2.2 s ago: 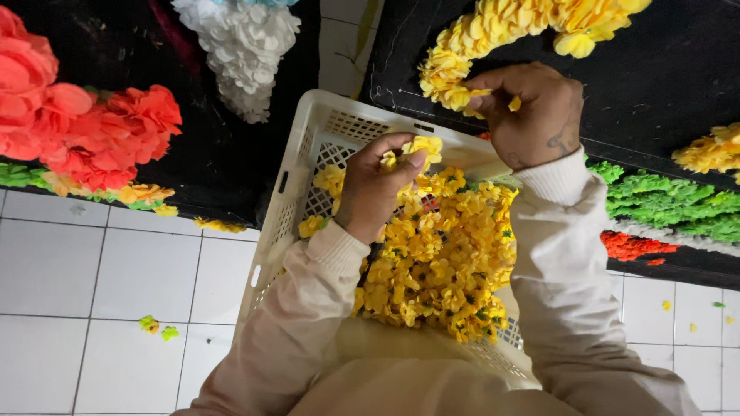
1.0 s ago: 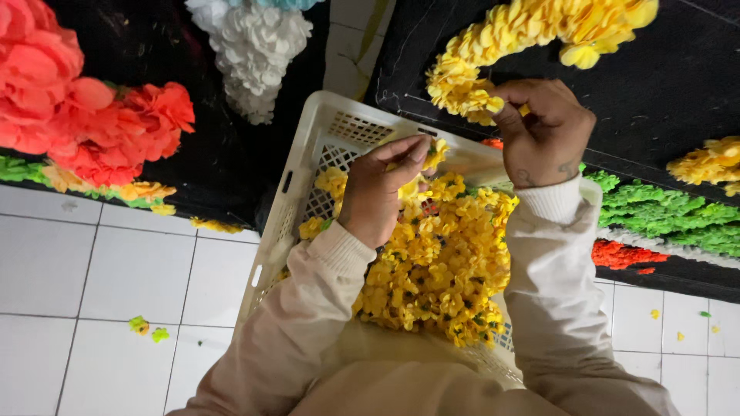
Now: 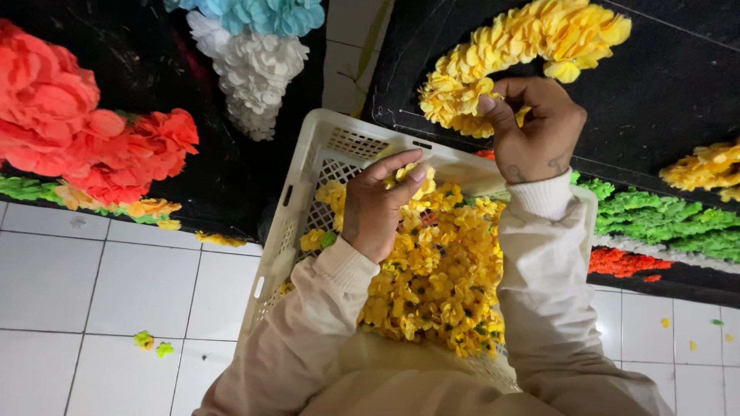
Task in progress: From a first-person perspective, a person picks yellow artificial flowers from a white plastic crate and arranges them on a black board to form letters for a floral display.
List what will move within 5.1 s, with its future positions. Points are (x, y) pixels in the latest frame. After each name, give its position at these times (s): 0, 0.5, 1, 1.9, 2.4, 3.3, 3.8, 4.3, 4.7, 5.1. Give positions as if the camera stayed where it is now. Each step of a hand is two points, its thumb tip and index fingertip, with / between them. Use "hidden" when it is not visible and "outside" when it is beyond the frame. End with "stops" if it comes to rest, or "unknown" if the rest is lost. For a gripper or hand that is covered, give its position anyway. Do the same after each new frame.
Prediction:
yellow artificial flower: (414, 174) (464, 135) (495, 76) hidden hidden hidden hidden hidden hidden hidden
yellow artificial flower: hidden hidden hidden (419, 220) (453, 150) (518, 71) (480, 68) hidden hidden hidden
yellow artificial flower: hidden hidden hidden hidden (388, 158) (396, 169) (440, 195) (512, 85) (546, 55) hidden
left hand: (424, 174)/(422, 158) (423, 172)/(418, 148) (418, 166)/(416, 148) (419, 220)/(424, 220) (410, 164)/(402, 157) (414, 180)/(404, 165) (442, 212)/(433, 168) (383, 238)/(394, 223) (375, 250)/(384, 248) (412, 296)/(426, 280)
right hand: (487, 99)/(496, 102) (466, 144)/(470, 130) (490, 79)/(511, 84) (506, 73)/(527, 98) (461, 157)/(468, 142) (511, 86)/(555, 90) (437, 203)/(435, 189) (506, 88)/(507, 82) (529, 72)/(547, 89) (426, 320)/(425, 280)

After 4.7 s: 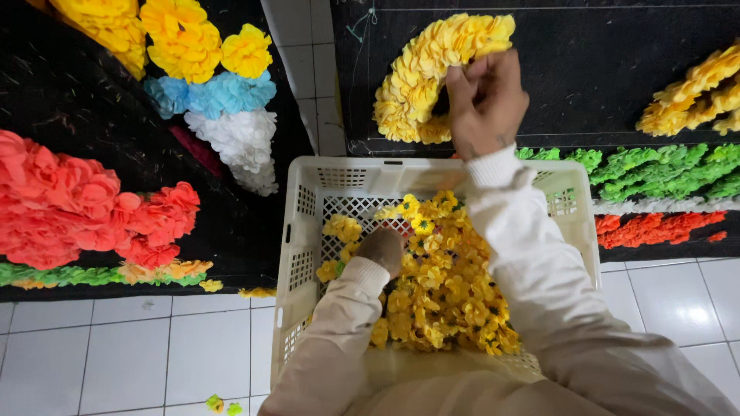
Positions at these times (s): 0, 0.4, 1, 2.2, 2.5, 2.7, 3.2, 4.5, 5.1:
left hand: (390, 270)/(399, 267) (433, 305)/(446, 288) (455, 326)/(448, 319) (497, 248)/(482, 236) (502, 254)/(487, 243) (497, 245)/(486, 240) (479, 239)/(479, 245) (485, 251)/(479, 224) (484, 251)/(482, 241)
right hand: (457, 80)/(476, 89) (454, 327)/(447, 289) (494, 292)/(483, 278) (502, 252)/(510, 245) (503, 252)/(508, 247) (509, 248)/(512, 245) (501, 258)/(504, 252) (500, 252)/(505, 262) (477, 276)/(477, 263)

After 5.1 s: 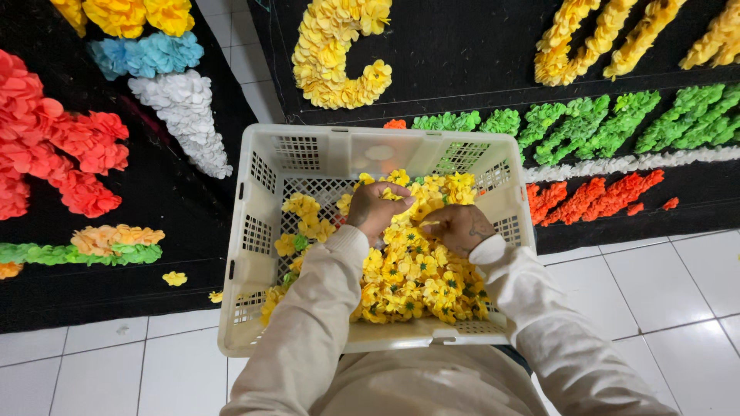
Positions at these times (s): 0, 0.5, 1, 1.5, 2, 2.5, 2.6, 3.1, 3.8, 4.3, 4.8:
bunch of yellow artificial flowers: (395, 194) (395, 198) (394, 193) (375, 182) (379, 186) (383, 188) (386, 189) (380, 184) (405, 206) (385, 184) (384, 185)
left hand: (414, 199)/(413, 193) (415, 207)/(410, 196) (413, 197)/(407, 186) (396, 180)/(384, 172) (394, 183)/(386, 178) (404, 189)/(387, 180) (409, 194)/(391, 186) (397, 185)/(385, 179) (427, 216)/(420, 214) (398, 183)/(396, 185) (401, 189)/(395, 188)
right hand: (417, 231)/(417, 221) (416, 243)/(417, 232) (422, 222)/(417, 213) (421, 265)/(422, 251) (425, 246)/(422, 232) (429, 226)/(424, 212) (432, 214)/(428, 201) (434, 211)/(433, 200) (412, 221)/(416, 203) (425, 210)/(428, 194) (433, 211)/(434, 197)

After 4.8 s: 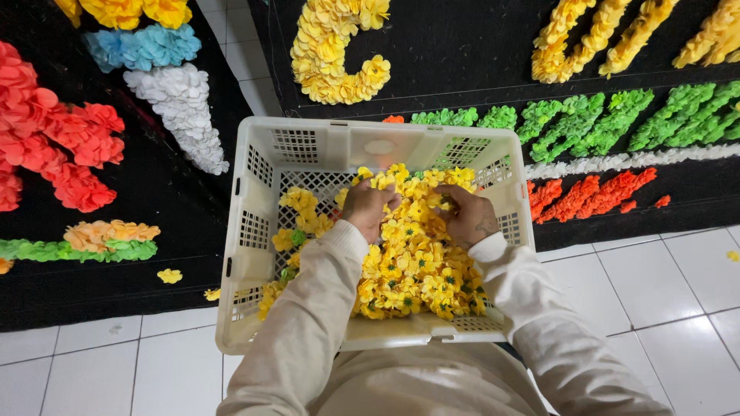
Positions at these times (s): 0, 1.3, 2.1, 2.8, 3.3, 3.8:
bunch of yellow artificial flowers: (383, 181) (399, 183) (407, 189) (408, 186) (404, 182) (410, 186)
yellow artificial flower: (442, 203) (400, 114) (461, 48) (413, 147) (386, 143) (459, 124)
left hand: (399, 185)/(394, 185) (414, 187)/(413, 191) (425, 191)/(420, 197) (424, 187)/(421, 193) (421, 185)/(420, 187) (427, 188)/(424, 194)
right hand: (431, 208)/(432, 194) (402, 117)/(395, 91) (460, 39)/(489, 37) (416, 145)/(429, 84) (390, 141)/(391, 83) (456, 122)/(459, 81)

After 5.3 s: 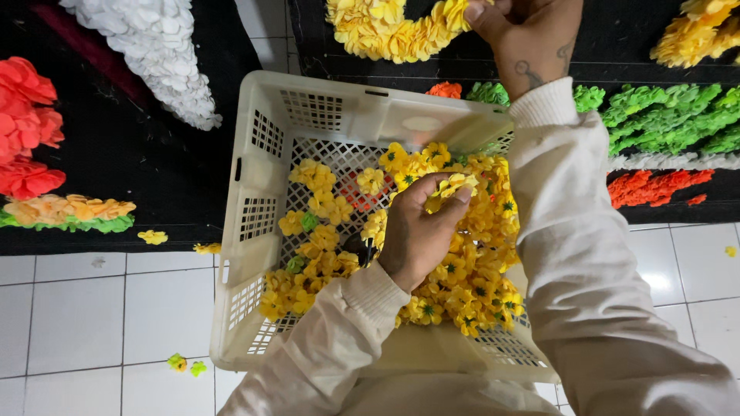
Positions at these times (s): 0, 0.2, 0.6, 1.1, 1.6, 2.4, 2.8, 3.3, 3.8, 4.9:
bunch of yellow artificial flowers: (454, 186) (446, 178) (399, 157) hidden hidden hidden hidden hidden hidden hidden
yellow artificial flower: hidden hidden (436, 136) (476, 49) hidden hidden hidden hidden hidden hidden
yellow artificial flower: hidden hidden hidden hidden hidden (473, 79) (466, 169) (488, 65) (464, 43) hidden
bunch of yellow artificial flowers: hidden hidden hidden hidden hidden hidden hidden hidden (473, 258) (434, 161)
left hand: (469, 197)/(462, 192) (454, 198)/(456, 173) (430, 160)/(414, 144) (425, 164)/(433, 151) (401, 152)/(413, 134) (451, 245)/(444, 219) (438, 162)/(436, 135) (435, 273)/(441, 256) (454, 261)/(458, 251) (456, 169)/(450, 159)
right hand: outside outside/(488, 3) (436, 136)/(439, 125) (476, 45)/(476, 30) unknown

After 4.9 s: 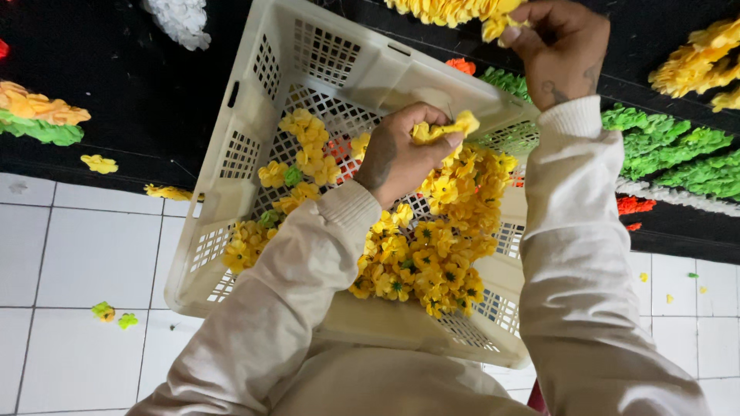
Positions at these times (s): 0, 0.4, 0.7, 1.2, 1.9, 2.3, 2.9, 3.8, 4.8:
bunch of yellow artificial flowers: (442, 129) (432, 127) (432, 123) (436, 128) (417, 117) (378, 109) (395, 105) (426, 126) (400, 116)
yellow artificial flower: hidden (461, 112) (502, 68) (500, 31) hidden hidden hidden hidden hidden
yellow artificial flower: hidden hidden hidden hidden hidden (521, 115) (527, 103) (503, 23) hidden
yellow artificial flower: hidden hidden hidden hidden hidden hidden hidden (450, 130) (516, 51)
left hand: (462, 141)/(458, 131) (469, 132)/(459, 129) (457, 134)/(455, 117) (463, 132)/(458, 127) (441, 136)/(436, 117) (397, 108)/(384, 102) (403, 143)/(408, 112) (450, 127)/(440, 127) (435, 110)/(433, 110)
right hand: (495, 18)/(505, 17) (469, 98)/(471, 87) (509, 75)/(500, 64) (494, 25)/(504, 16) (463, 123)/(468, 108) (503, 121)/(515, 105) (506, 107)/(514, 79) (504, 17)/(526, 20) (516, 57)/(525, 36)

